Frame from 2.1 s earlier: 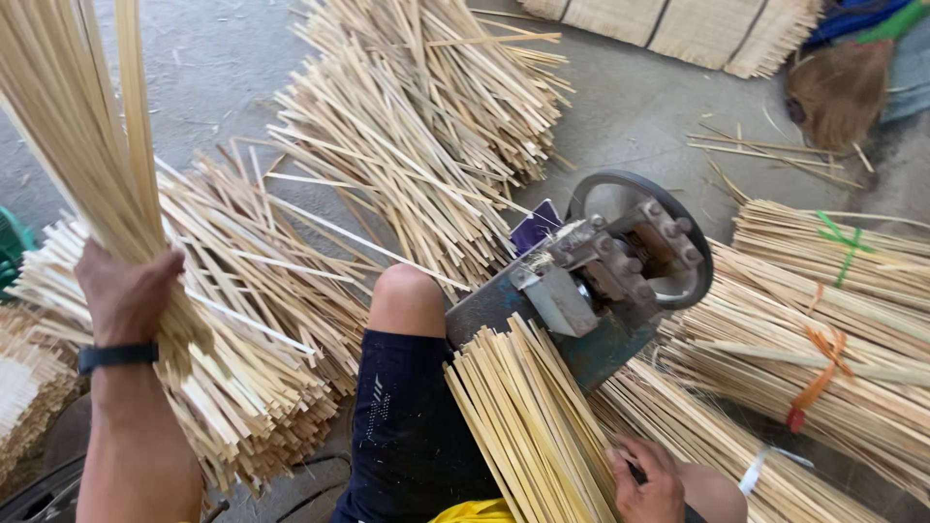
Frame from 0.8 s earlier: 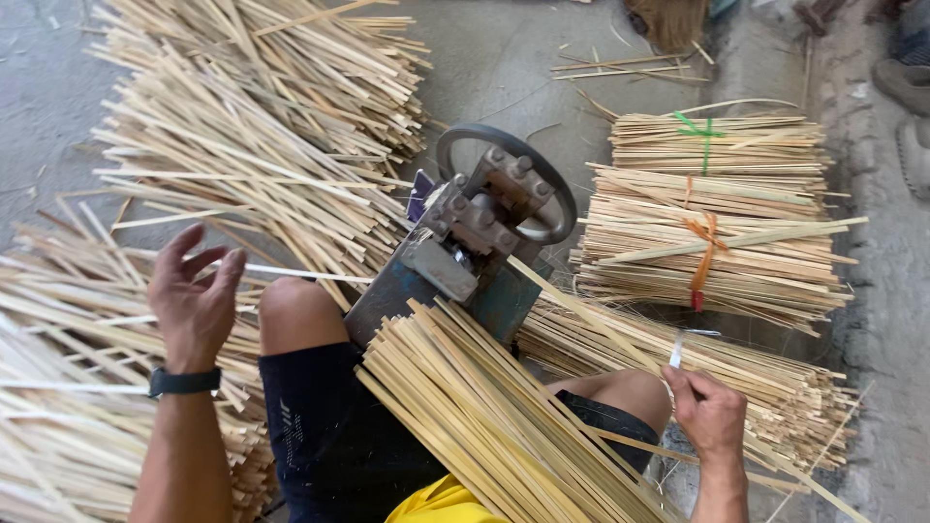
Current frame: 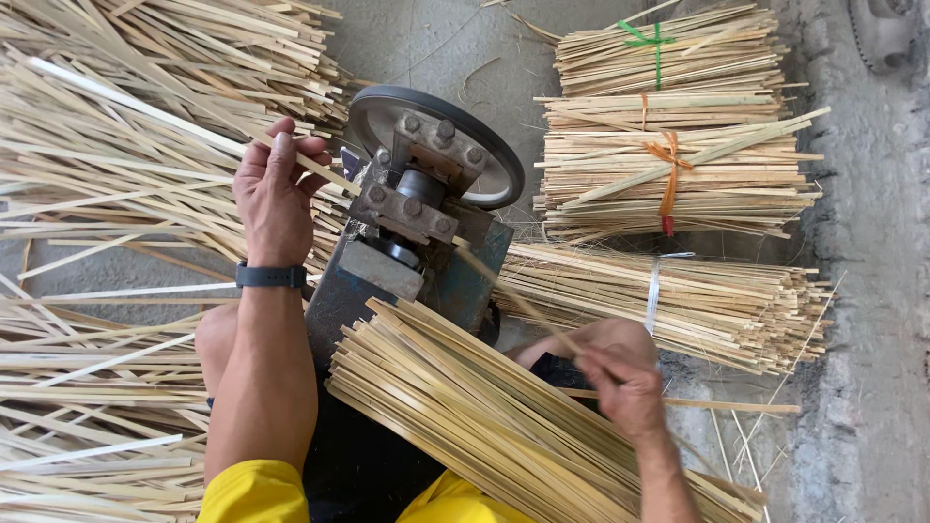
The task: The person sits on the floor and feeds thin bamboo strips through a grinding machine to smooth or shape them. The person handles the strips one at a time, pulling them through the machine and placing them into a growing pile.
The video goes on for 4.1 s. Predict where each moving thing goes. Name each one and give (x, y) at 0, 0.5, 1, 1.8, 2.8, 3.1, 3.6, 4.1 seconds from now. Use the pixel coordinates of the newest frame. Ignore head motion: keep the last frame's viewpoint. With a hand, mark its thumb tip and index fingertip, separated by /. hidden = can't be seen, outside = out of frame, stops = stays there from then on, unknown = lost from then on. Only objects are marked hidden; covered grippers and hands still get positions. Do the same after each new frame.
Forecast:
handful of thin bamboo strips: hidden hidden (224, 114) (198, 110) (164, 130) (211, 102) (181, 126) (229, 103)
thin bamboo strip: (196, 128) (182, 115) hidden hidden hidden hidden hidden hidden
thin bamboo strip: (581, 353) (505, 263) (215, 134) hidden hidden hidden hidden hidden
thin bamboo strip: hidden hidden (581, 394) (618, 312) hidden hidden hidden hidden
thin bamboo strip: hidden hidden hidden (556, 380) (502, 257) (329, 173) hidden hidden
tan bamboo strip: (661, 401) (661, 401) (661, 401) (661, 401) (661, 401) (680, 397) (657, 331) (411, 208)
left hand: (279, 137)/(290, 124) (224, 126)/(243, 133) (255, 129)/(283, 132) (262, 133)/(273, 147) (176, 135)/(216, 139) (243, 126)/(272, 136) (195, 135)/(236, 142) (257, 124)/(287, 137)
right hand: (580, 363)/(575, 354) (538, 318)/(541, 306) (543, 381)/(543, 375) (564, 309)/(566, 293) (568, 334)/(567, 324) (576, 397)/(576, 391) (607, 318)/(607, 312) (542, 361)/(539, 355)

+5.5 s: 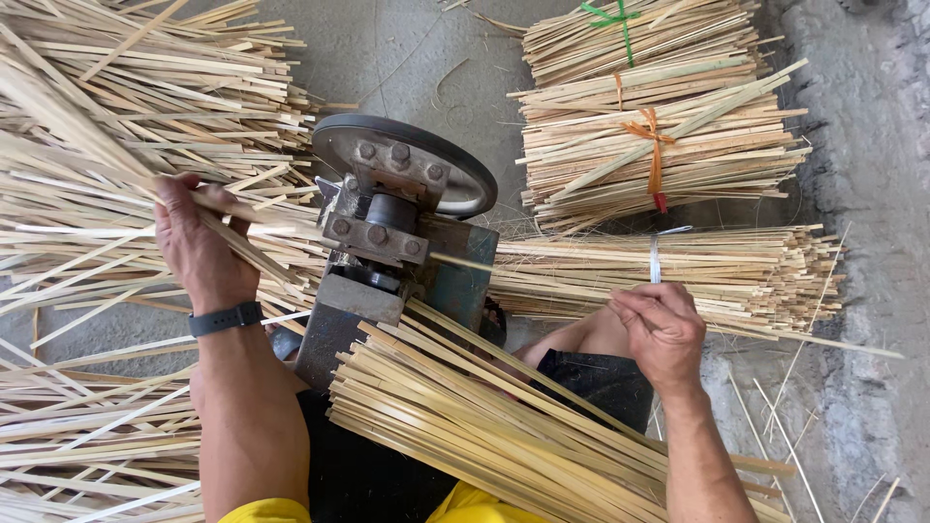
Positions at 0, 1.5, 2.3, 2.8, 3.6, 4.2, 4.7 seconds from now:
handful of thin bamboo strips: (131, 171) (150, 169) (180, 153) (126, 196) (154, 158) (170, 157) (124, 190)
thin bamboo strip: hidden (620, 343) (299, 208) hidden hidden hidden hidden
thin bamboo strip: hidden (599, 379) (595, 407) (622, 312) (158, 188) hidden hidden
thin bamboo strip: hidden hidden hidden hidden (630, 321) (414, 251) hidden
thin bamboo strip: hidden hidden hidden hidden (572, 408) (562, 400) (637, 326)
left hand: (156, 180)/(193, 181) (179, 178)/(203, 182) (227, 173)/(246, 187) (148, 194)/(178, 196) (200, 177)/(225, 183) (219, 173)/(235, 184) (140, 188)/(178, 185)
right hand: (609, 306)/(609, 298) (578, 342)/(578, 335) (568, 408)/(566, 403) (543, 305)/(544, 290) (603, 324)/(599, 316) (525, 387)/(527, 376) (592, 319)/(586, 310)

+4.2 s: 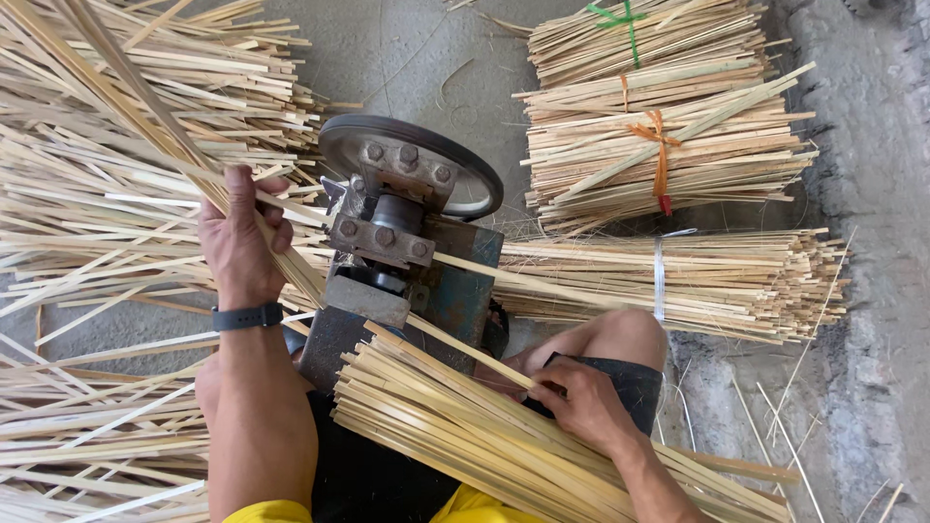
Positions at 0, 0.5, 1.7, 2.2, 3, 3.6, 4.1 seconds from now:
bundle of yellow bamboo strips: (541, 450) (541, 450) (541, 450) (540, 451) (566, 429) stops
handful of thin bamboo strips: (182, 157) (135, 189) (126, 198) (169, 162) (168, 157) (167, 162) (187, 158)
thin bamboo strip: (567, 404) (643, 331) hidden hidden hidden hidden hidden
thin bamboo strip: hidden (577, 416) (661, 333) (422, 244) hidden hidden hidden
thin bamboo strip: hidden hidden hidden hidden (609, 381) (631, 323) (310, 205)
left hand: (230, 173)/(245, 184) (151, 187)/(189, 185) (143, 193)/(174, 196) (222, 176)/(234, 184) (219, 167)/(227, 178) (240, 182)/(240, 182) (238, 168)/(253, 179)
right hand: (530, 390)/(531, 379) (597, 323)/(591, 314) (600, 315)/(593, 307) (518, 437)/(521, 375) (554, 381)/(550, 366) (570, 313)/(577, 292) (562, 372)/(559, 367)

